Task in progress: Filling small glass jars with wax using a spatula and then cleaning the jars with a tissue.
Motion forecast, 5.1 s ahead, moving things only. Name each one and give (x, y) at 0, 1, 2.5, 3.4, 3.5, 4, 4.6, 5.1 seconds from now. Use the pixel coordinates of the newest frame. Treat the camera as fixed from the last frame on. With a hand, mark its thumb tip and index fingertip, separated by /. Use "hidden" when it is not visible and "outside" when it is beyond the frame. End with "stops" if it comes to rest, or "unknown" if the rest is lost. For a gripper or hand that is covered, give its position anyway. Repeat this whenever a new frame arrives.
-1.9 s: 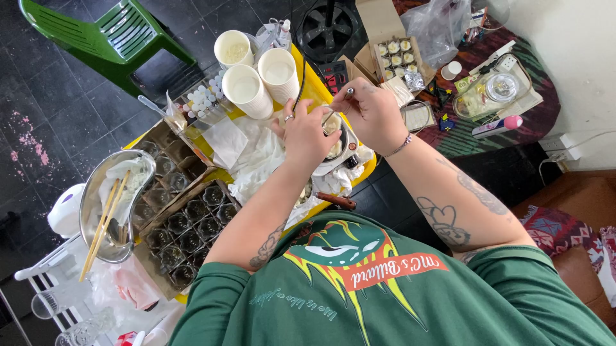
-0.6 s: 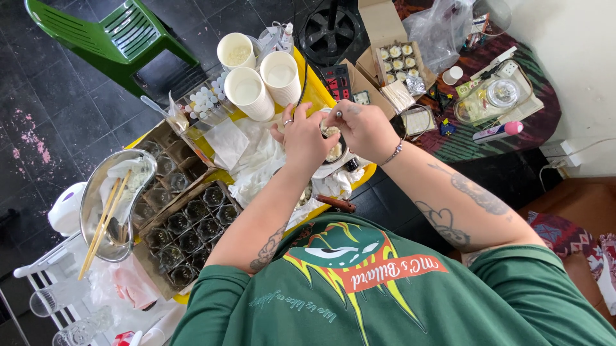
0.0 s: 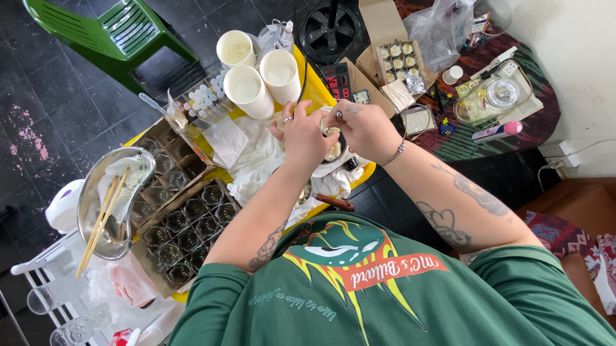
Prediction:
thin metal spatula: (334, 120) (334, 114) (343, 114) (350, 108) (350, 109) (363, 99) (361, 116) (344, 138)
left hand: (334, 138)/(326, 120) (335, 137)/(327, 119) (334, 138)/(329, 116) (334, 138)/(330, 115) (333, 138)/(330, 115) (323, 137)/(308, 120) (330, 168)/(319, 143) (335, 170)/(324, 146)
right hand: (337, 122)/(334, 119) (331, 114)/(335, 111) (349, 110)/(345, 107) (365, 108)/(351, 104) (364, 110)/(351, 107) (361, 96)/(367, 93) (367, 113)/(368, 111) (351, 142)/(344, 139)

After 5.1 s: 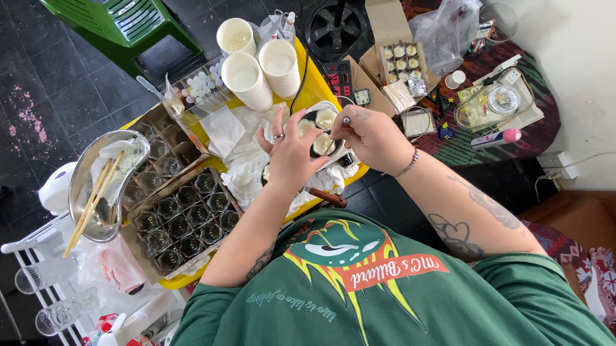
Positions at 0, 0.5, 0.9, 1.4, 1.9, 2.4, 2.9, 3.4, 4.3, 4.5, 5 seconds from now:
thin metal spatula: (339, 130) (333, 137) (335, 135) (332, 139) (328, 141) (336, 132) (336, 133) (337, 132) (330, 140) (333, 133) (360, 110)
right hand: (346, 134)/(339, 131) (338, 141)/(333, 136) (337, 136)/(334, 132) (337, 140)/(332, 137) (332, 144)/(327, 141) (346, 139)/(337, 133) (346, 141)/(335, 136) (347, 139)/(336, 133) (338, 145)/(331, 143) (340, 138)/(332, 136) (369, 99)/(374, 96)

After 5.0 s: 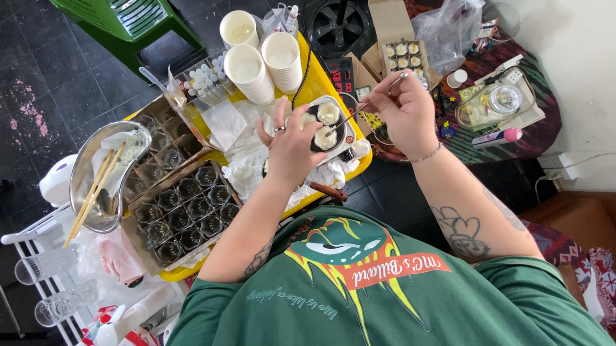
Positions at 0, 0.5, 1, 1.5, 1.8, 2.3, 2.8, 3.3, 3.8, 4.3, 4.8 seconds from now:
thin metal spatula: (366, 104) (312, 153) (290, 158) (288, 154) (304, 143) (325, 156) (343, 155) (353, 150) (350, 153) (355, 153) (350, 156)
left hand: (326, 160)/(320, 132) (299, 182)/(297, 174) (284, 182)/(282, 180) (282, 187)/(280, 185) (272, 184)/(275, 180) (270, 176)/(256, 154) (279, 183)/(254, 160) (281, 190)/(261, 175) (287, 198)/(268, 177) (227, 208)/(264, 185) (237, 195)/(272, 177)
right hand: (375, 93)/(380, 90) (316, 151)/(314, 150) (295, 156)/(293, 154) (293, 145)/(294, 145) (313, 127)/(315, 131) (337, 142)/(343, 145) (356, 142)/(363, 145) (364, 135)/(372, 136) (356, 140)/(365, 139) (364, 139)/(370, 138) (358, 145)/(364, 144)

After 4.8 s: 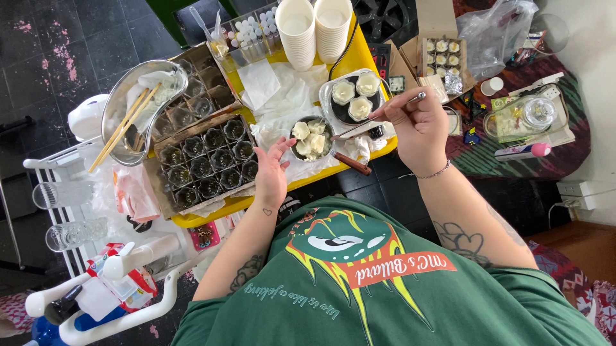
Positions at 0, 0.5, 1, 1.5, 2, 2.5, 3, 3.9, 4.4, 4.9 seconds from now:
thin metal spatula: (378, 116) (377, 115) (376, 112) (393, 104) (421, 95) (427, 99) (424, 60) (441, 49) (467, 33) (461, 36)
small glass jar filled with wax: (368, 85) (368, 85) (368, 85) (368, 85) (368, 85) (368, 85) (368, 85) (376, 79) (378, 60) (387, 61)
left hand: (255, 148)/(291, 138) (264, 155)/(291, 145) (276, 157)/(288, 145) (270, 156)/(278, 145) (278, 146)/(285, 139) (293, 145)/(289, 131) (335, 111)/(325, 92) (381, 96)/(371, 76) (387, 72)/(371, 58) (382, 83)/(375, 57)
right hand: (389, 106)/(395, 105) (389, 104)/(397, 104) (388, 100)/(396, 100) (404, 95)/(414, 95) (440, 90)/(453, 92) (443, 100)/(456, 104) (431, 59)/(440, 55) (448, 44)/(458, 41) (488, 25)/(502, 22) (481, 26)/(493, 26)

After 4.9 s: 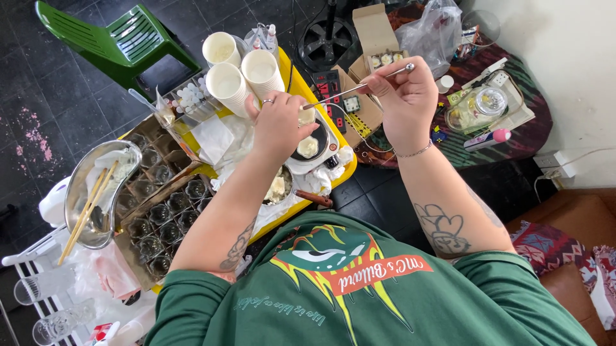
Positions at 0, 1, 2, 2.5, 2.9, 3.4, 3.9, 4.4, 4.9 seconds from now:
thin metal spatula: (358, 86) (334, 103) (356, 138) (282, 226) (279, 221) (258, 191) (266, 190) (246, 210) (246, 210)
white tissue: (213, 138) (213, 138) (213, 138) (213, 138) (213, 138) (213, 138) (213, 138) (213, 138) (217, 127)
left hand: (314, 128)/(301, 107) (322, 136)/(311, 114) (227, 184)/(222, 175) (223, 193)/(220, 186) (225, 196)/(223, 189) (199, 201)/(192, 193) (189, 212)/(185, 204) (182, 235)/(176, 223) (135, 289)/(127, 277)
right hand: (373, 76)/(383, 74) (339, 97)/(345, 93) (388, 125)/(396, 123) (294, 236)/(292, 231) (284, 237)/(265, 238) (280, 230)/(258, 224) (284, 229)/(263, 222) (218, 195)/(227, 187) (221, 126)/(233, 117)

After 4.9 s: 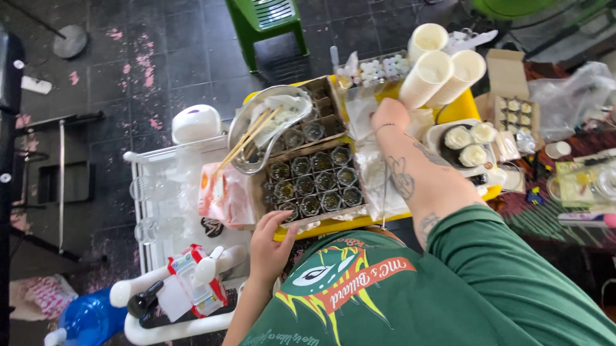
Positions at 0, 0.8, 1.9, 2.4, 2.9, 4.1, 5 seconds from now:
white tissue: (363, 113) (372, 115) (450, 241) (470, 244) (480, 239) (466, 207) (437, 193)
small empty glass jar: (321, 161) (321, 161) (321, 161) (321, 161) (323, 172) (398, 185) (416, 197)
left hand: (294, 227)/(289, 214) (306, 219)/(305, 208) (440, 210)/(443, 201) (451, 225)/(444, 221) (355, 179)/(337, 170) (405, 201)/(388, 174) (435, 212)/(422, 187)
right hand: (369, 114)/(381, 110) (382, 116)/(387, 109) (462, 210)/(453, 195) (455, 218)/(449, 215) (483, 224)/(469, 219) (473, 187)/(450, 181) (473, 179)/(448, 154)

